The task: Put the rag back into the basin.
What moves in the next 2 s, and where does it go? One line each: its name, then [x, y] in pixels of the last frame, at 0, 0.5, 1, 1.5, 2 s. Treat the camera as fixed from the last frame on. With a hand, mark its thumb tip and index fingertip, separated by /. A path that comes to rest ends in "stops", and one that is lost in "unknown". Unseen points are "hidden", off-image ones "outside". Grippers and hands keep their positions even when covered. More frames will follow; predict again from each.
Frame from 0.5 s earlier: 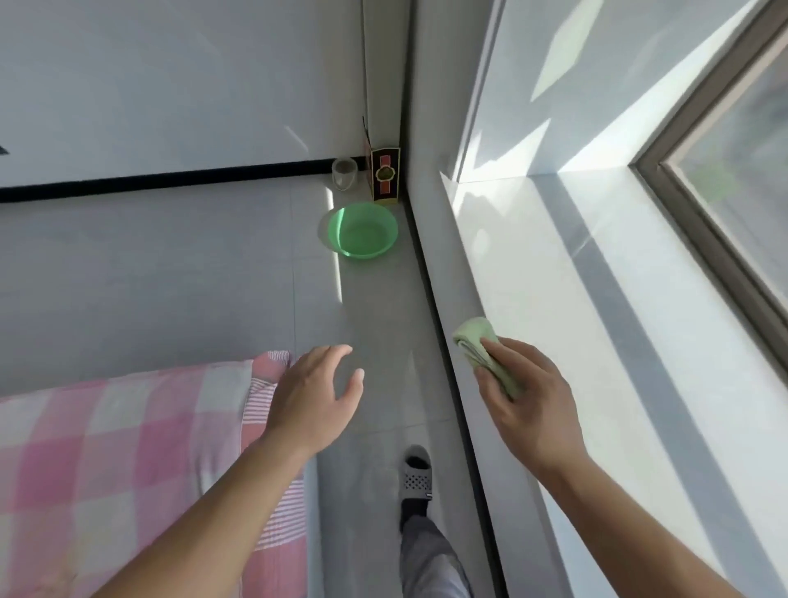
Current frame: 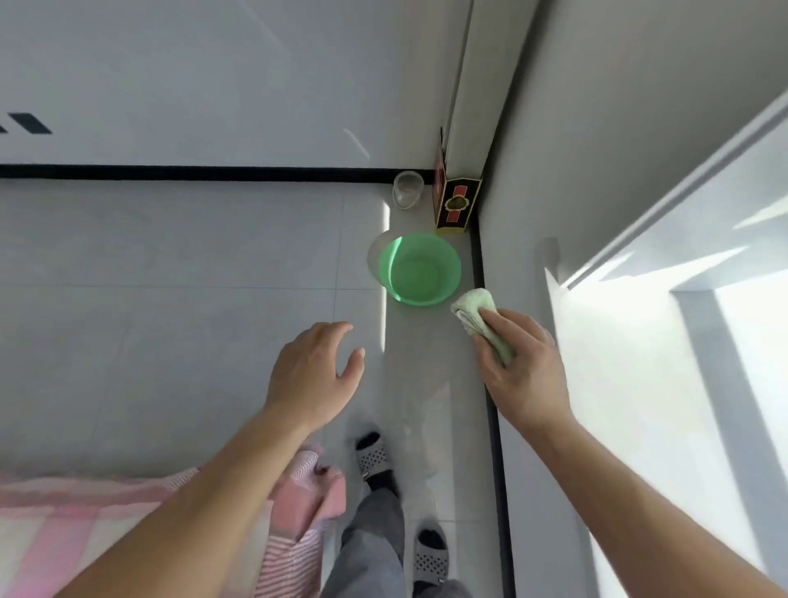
pale green rag: [480, 321] [453, 201] [445, 204] [419, 250] [419, 272]
left hand: [358, 350]/[346, 330] [390, 205]/[387, 202] [447, 197]/[446, 197] [418, 237]/[418, 233] [412, 259]/[413, 256]
right hand: [478, 341]/[480, 315] [449, 212]/[455, 197] [438, 207]/[453, 200] [421, 249]/[426, 256] [424, 283]/[433, 286]

